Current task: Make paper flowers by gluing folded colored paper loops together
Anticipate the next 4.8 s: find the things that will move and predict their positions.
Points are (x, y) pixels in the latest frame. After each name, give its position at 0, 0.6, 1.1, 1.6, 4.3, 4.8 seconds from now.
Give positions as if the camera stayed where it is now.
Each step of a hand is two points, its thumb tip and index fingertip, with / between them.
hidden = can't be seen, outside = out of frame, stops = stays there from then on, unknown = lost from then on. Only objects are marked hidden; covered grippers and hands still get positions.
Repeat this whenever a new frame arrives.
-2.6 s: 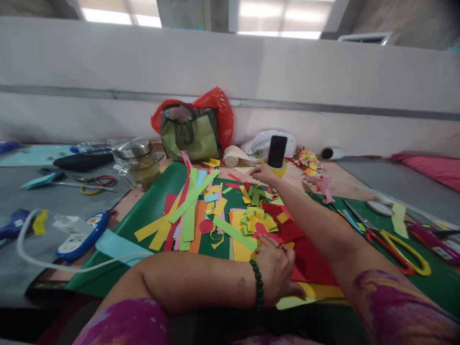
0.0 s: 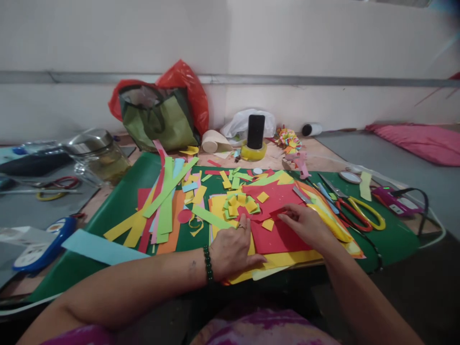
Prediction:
pink hot glue gun: (299, 161) (299, 161) (299, 161) (299, 161) (315, 164) (268, 207)
right hand: (279, 214)/(278, 214) (256, 202)/(266, 210) (252, 205)/(257, 208) (249, 205)/(254, 202) (295, 172)/(292, 175) (263, 216)/(251, 215)

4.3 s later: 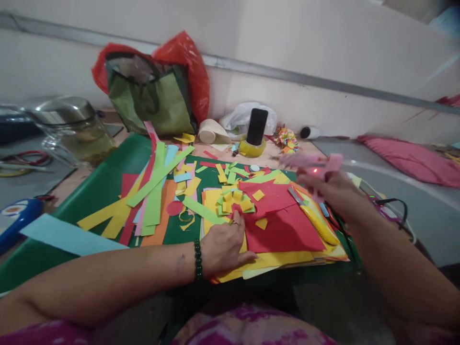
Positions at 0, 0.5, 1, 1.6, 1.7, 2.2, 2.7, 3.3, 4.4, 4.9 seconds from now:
pink hot glue gun: (316, 166) (264, 205) (262, 205) (263, 206) (265, 207) (260, 205) (259, 206) (276, 201) (298, 161) (298, 165)
right hand: (296, 172)/(291, 175) (259, 214)/(246, 212) (257, 215)/(246, 205) (259, 216)/(247, 205) (259, 216)/(247, 205) (257, 215)/(246, 203) (256, 215)/(244, 204) (268, 214)/(258, 205) (287, 165)/(296, 176) unknown

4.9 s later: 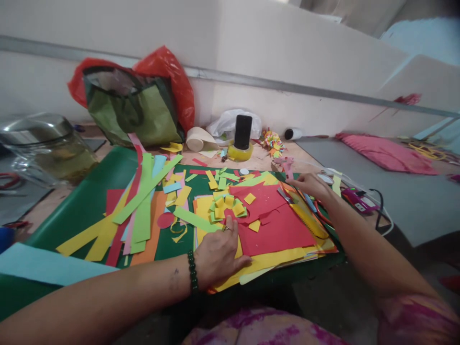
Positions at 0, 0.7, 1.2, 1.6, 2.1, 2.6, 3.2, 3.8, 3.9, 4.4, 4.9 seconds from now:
small red paper strip: hidden (265, 216) (267, 218) (265, 200) (234, 192) (234, 205) (235, 203) (234, 205) (233, 206) (232, 211) (232, 211)
left hand: (249, 259)/(235, 224) (249, 259)/(235, 223) (250, 259)/(235, 223) (251, 261)/(237, 224) (253, 262)/(235, 228) (254, 262)/(236, 229) (254, 261)/(237, 227) (254, 263)/(235, 229) (255, 263)/(235, 230) (254, 262)/(234, 229) (254, 263)/(233, 236)

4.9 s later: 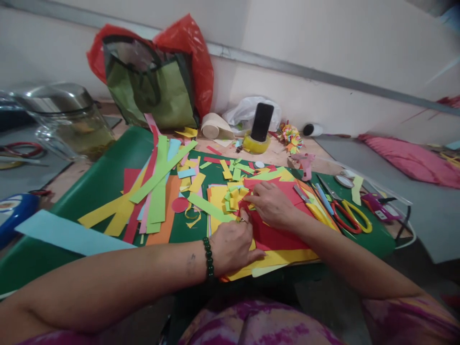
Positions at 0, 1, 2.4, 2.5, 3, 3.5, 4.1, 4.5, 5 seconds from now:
yellow and green paper flower: (237, 199) (237, 199) (243, 196) (243, 196) (245, 194) (245, 192) (241, 189) (236, 199) (236, 199)
left hand: (266, 257)/(244, 227) (265, 256)/(243, 230) (247, 204)/(230, 183) (247, 207)/(230, 186) (242, 205)/(236, 192) (242, 200)/(234, 189) (239, 198)/(240, 172) (249, 193)/(244, 170) (251, 184)/(246, 160)
right hand: (252, 204)/(245, 202) (252, 204)/(244, 203) (296, 224)/(288, 217) (296, 224)/(287, 217) (293, 225)/(286, 216) (292, 224)/(285, 214) (293, 226)/(285, 215) (302, 226)/(292, 218) (241, 183)/(241, 187)

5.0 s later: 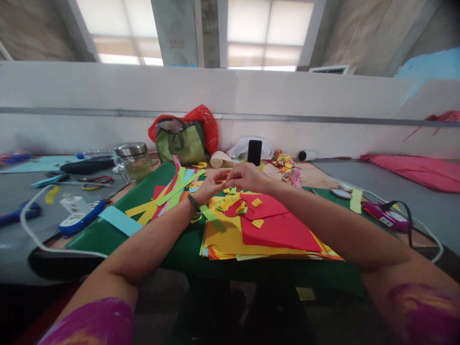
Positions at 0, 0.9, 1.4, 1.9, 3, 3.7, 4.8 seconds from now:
left hand: (232, 183)/(233, 172) (217, 168)/(215, 161) (202, 156)/(208, 166) (213, 173)/(212, 175) (210, 176)/(212, 180) (199, 169)/(201, 170) (191, 176)/(194, 177)
right hand: (226, 183)/(227, 187) (218, 166)/(221, 171) (224, 210)/(236, 210) outside (254, 163)/(251, 169) (255, 171)/(251, 171) (244, 191)/(239, 190)

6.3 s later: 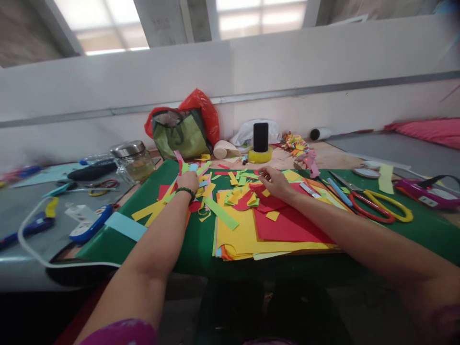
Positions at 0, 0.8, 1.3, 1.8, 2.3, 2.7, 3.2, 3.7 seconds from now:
short pink paper strip: hidden (224, 154) (240, 163) (238, 171) (242, 173) (241, 176) (216, 171) (223, 182)
left hand: (199, 178)/(200, 178) (221, 167)/(217, 166) (231, 172)/(233, 174) (236, 175)/(235, 178) (241, 179)/(236, 186) (240, 181)/(236, 186) (217, 175)/(215, 180) (206, 168)/(206, 168)
right hand: (260, 177)/(257, 173) (259, 171)/(256, 175) (259, 158)/(257, 165) (244, 168)/(244, 164) (239, 175)/(239, 168) (240, 173)/(243, 167) (252, 166)/(255, 163) (249, 169)/(251, 166)

